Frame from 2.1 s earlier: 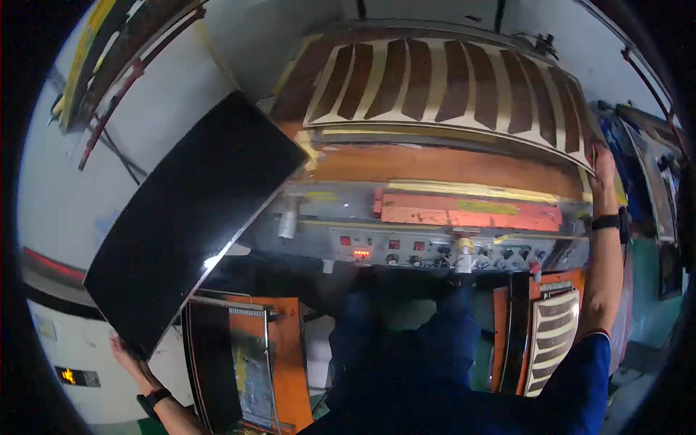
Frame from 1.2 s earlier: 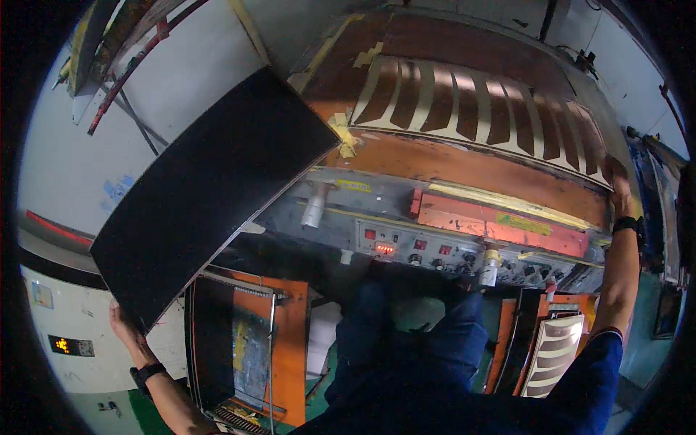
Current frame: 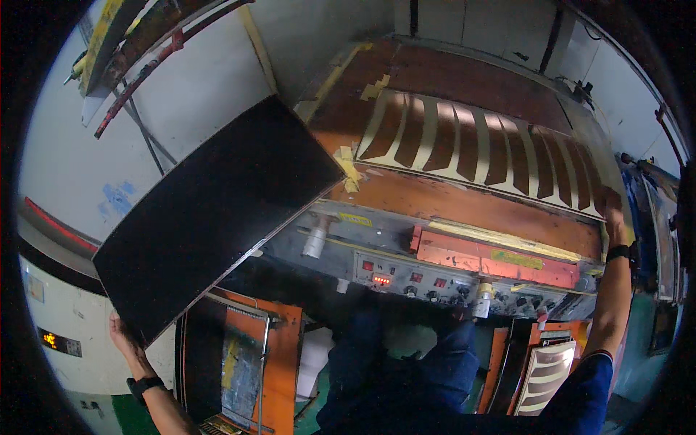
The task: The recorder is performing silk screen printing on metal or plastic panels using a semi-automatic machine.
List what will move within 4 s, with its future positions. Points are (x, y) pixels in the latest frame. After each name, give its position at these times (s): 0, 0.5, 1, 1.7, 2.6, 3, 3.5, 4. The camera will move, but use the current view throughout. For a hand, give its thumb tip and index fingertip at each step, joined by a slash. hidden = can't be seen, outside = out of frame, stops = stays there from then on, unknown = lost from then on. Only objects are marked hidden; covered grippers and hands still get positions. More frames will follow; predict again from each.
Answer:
glossy black rectangular panel: (213, 215) (212, 221) (200, 254) (179, 415) (189, 371) (180, 368) (185, 365) (194, 360)
copper panel with curved stripes: (487, 147) (438, 165) (438, 165) hidden hidden hidden hidden hidden
left hand: (116, 312)/(120, 306) (114, 328)/(115, 321) (124, 360)/(127, 347) unknown
right hand: (601, 192)/(600, 195) (505, 139)/(497, 135) (326, 137)/(303, 147) (260, 258)/(260, 295) (204, 295)/(192, 283) (198, 293)/(178, 284) (204, 291)/(187, 282) (216, 285)/(208, 277)

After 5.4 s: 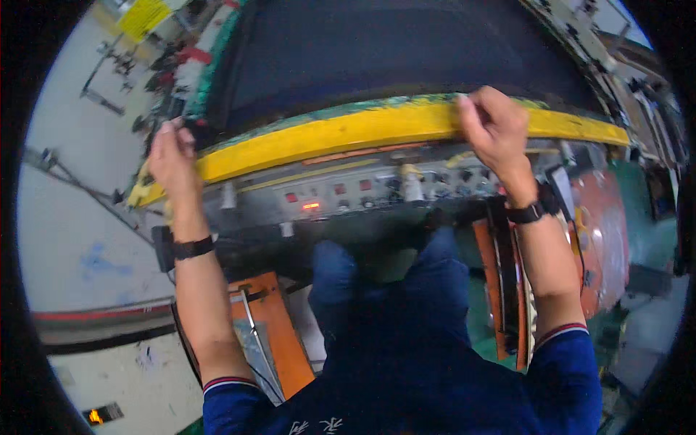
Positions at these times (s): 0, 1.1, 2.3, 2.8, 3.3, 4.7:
left hand: (165, 126)/(178, 120) (164, 129)/(180, 122) (170, 133)/(179, 122) (162, 138)/(173, 130) (172, 135)/(183, 127) (222, 74)/(227, 71)
right hand: (462, 98)/(472, 110) (471, 138)/(470, 127) (466, 146)/(465, 133) (450, 142)/(449, 130) (458, 145)/(456, 130) (530, 92)/(527, 89)

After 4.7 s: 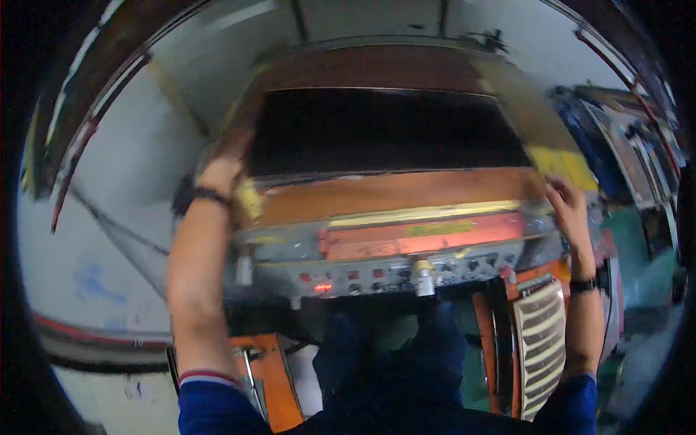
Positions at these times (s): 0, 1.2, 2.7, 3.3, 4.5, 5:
copper panel with curved stripes: (386, 130) (394, 112) (402, 125) (403, 126) (398, 140) (428, 123)
left hand: (250, 133)/(255, 129) (178, 158)/(189, 145) (269, 150)/(268, 127) (263, 177)/(260, 157) (243, 188)/(240, 172) (362, 351)/(372, 336)
right hand: (550, 189)/(547, 184) (584, 114)/(563, 110) (552, 114)/(545, 111) (549, 124)/(545, 123) (523, 138)/(526, 136) (513, 328)/(520, 318)

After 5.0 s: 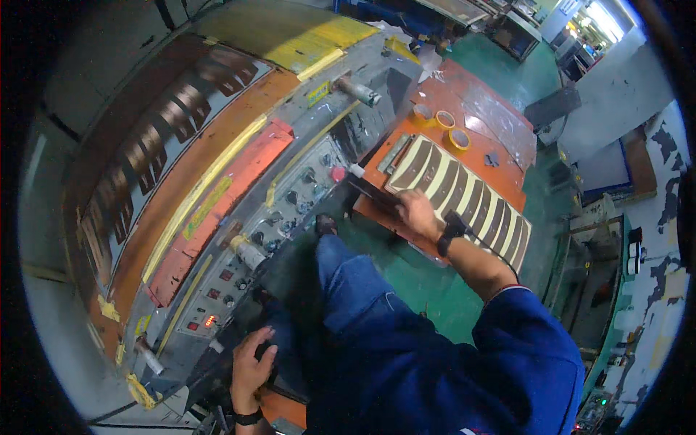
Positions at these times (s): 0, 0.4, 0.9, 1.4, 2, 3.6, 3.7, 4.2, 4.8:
copper panel with curved stripes: (462, 202) (462, 202) (467, 199) (463, 215) (398, 238) (281, 295) stops
left hand: (274, 349)/(269, 330) (288, 341)/(281, 324) (294, 333)/(289, 315) (306, 291)/(304, 280) (301, 276)/(307, 261) (201, 399)/(212, 392) stops
right hand: (401, 209)/(400, 197) (397, 197)/(387, 186) (398, 198)/(389, 183) (393, 239)/(387, 229) (499, 201)/(509, 190) (411, 193)/(397, 193) (410, 191)/(398, 187) (406, 190)/(396, 189) (402, 189)/(394, 189)

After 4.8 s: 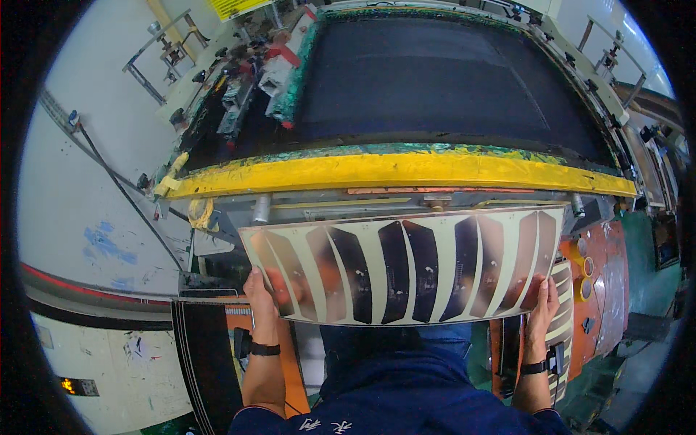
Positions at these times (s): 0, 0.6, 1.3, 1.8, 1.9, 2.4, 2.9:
copper panel with curved stripes: (411, 270) (413, 270) (424, 264) stops
left hand: (254, 268)/(269, 272) (254, 269)/(267, 272) (251, 272)/(263, 271) (242, 262)/(257, 268) (243, 264)/(258, 270) (241, 265)/(253, 272) (246, 269)/(256, 278)
right hand: (545, 282)/(539, 277) (545, 284)/(537, 280) (532, 282)/(528, 274) (530, 293)/(518, 289) stops

